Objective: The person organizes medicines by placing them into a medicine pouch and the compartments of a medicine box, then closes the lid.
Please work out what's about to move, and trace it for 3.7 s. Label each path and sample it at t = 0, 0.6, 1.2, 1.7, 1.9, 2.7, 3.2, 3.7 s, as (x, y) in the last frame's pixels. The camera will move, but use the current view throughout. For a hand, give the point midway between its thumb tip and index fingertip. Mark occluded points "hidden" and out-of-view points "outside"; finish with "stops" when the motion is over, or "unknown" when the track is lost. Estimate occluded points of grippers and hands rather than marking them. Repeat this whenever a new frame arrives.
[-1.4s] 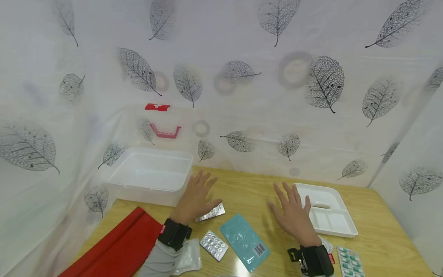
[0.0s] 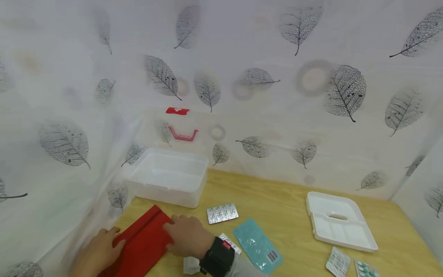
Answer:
red zippered medicine pouch: (140, 242) (138, 240) (138, 238) (155, 233) (177, 232) (227, 221) (225, 224) (231, 219)
left hand: (121, 237) (117, 241) (118, 237) (146, 227) (172, 218) (211, 204) (203, 202) (216, 201)
right hand: (168, 242) (153, 247) (140, 249) (166, 233) (190, 226) (243, 224) (248, 225) (242, 236)

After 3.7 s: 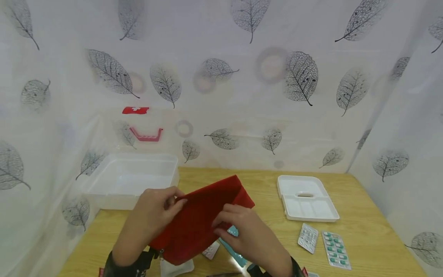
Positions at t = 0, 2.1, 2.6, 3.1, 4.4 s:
right hand: (213, 233) outside unknown

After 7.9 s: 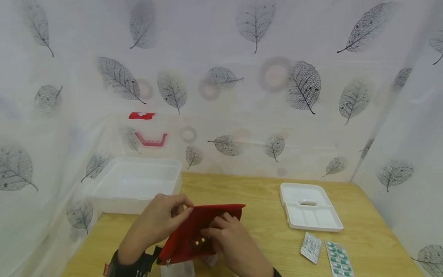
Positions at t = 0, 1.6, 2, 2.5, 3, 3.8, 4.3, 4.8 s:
blister pack of red and yellow capsules: (200, 242) (198, 234) (200, 234) (199, 235) (199, 235) (196, 243) (201, 238) (199, 232)
left hand: (193, 212) (189, 208) (191, 208) (189, 209) (191, 209) (191, 212) (191, 210) (184, 206)
right hand: (205, 237) outside outside outside outside (201, 239) (221, 240) unknown

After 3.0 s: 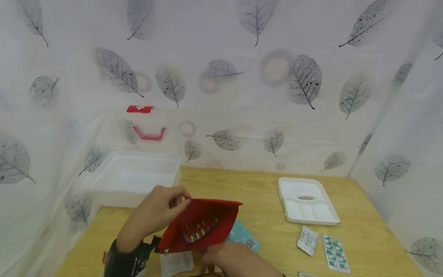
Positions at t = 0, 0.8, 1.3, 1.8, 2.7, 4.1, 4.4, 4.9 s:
teal flat packet: (242, 237) (242, 237) (242, 237) (238, 239) (234, 241) (201, 235) (199, 230) (200, 238)
left hand: (190, 204) (191, 206) (190, 205) (183, 200) (179, 199) (188, 203) (190, 205) (194, 208)
right hand: (200, 276) (200, 233) (220, 234) unknown

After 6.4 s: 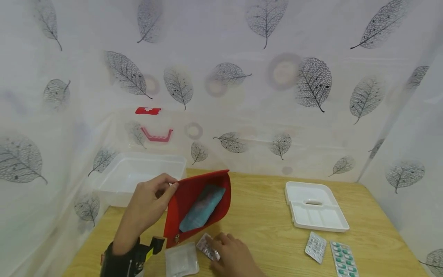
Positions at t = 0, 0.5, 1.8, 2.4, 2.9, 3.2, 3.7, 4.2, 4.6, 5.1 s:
red zippered medicine pouch: (198, 206) (200, 208) (208, 221) (209, 219) (208, 216) stops
teal flat packet: (202, 209) (204, 211) (208, 230) (218, 224) (217, 220) stops
silver blister pack of round pills: (208, 247) (215, 257) (218, 236) (203, 231) (201, 226) stops
white gauze packet: (182, 260) (182, 260) (182, 260) (182, 260) (182, 260) (182, 260) (192, 264) (198, 271) (207, 276) (222, 259)
left hand: (177, 187) (180, 188) (197, 200) (194, 197) (191, 194) stops
right hand: (209, 253) (219, 256) (221, 229) (213, 253) (203, 275) outside outside (197, 275) outside (206, 266)

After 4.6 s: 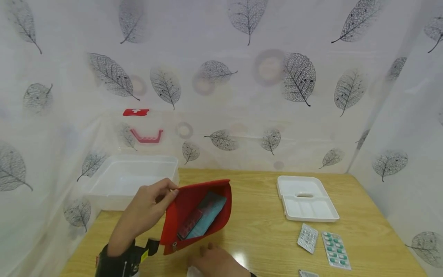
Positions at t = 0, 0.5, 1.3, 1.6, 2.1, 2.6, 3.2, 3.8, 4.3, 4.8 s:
red zippered medicine pouch: (197, 213) (197, 213) (196, 219) (197, 222) (195, 221) (187, 211) (175, 205) (175, 205) (177, 207) (179, 208)
teal flat packet: (206, 216) (206, 215) (203, 239) (201, 244) (202, 240) (198, 222) (189, 212) (189, 214) stops
silver blister pack of round pills: (189, 225) (190, 224) (188, 235) (189, 236) (188, 236) (177, 227) (167, 220) (166, 222) stops
silver rectangular blister pack: hidden hidden hidden hidden hidden hidden (211, 213) (205, 221) (201, 227) hidden
white gauze packet: (194, 272) (201, 256) (205, 225) (206, 225) (206, 221) (196, 207) (183, 200) (182, 200) (183, 202) (184, 203)
left hand: (177, 194) (179, 194) (185, 200) (186, 202) (183, 200) (166, 188) (152, 182) (152, 182) (155, 184) (157, 184)
right hand: outside (198, 263) (209, 225) (208, 226) (217, 219) (236, 205) (213, 214) (201, 218) (204, 219) (205, 227)

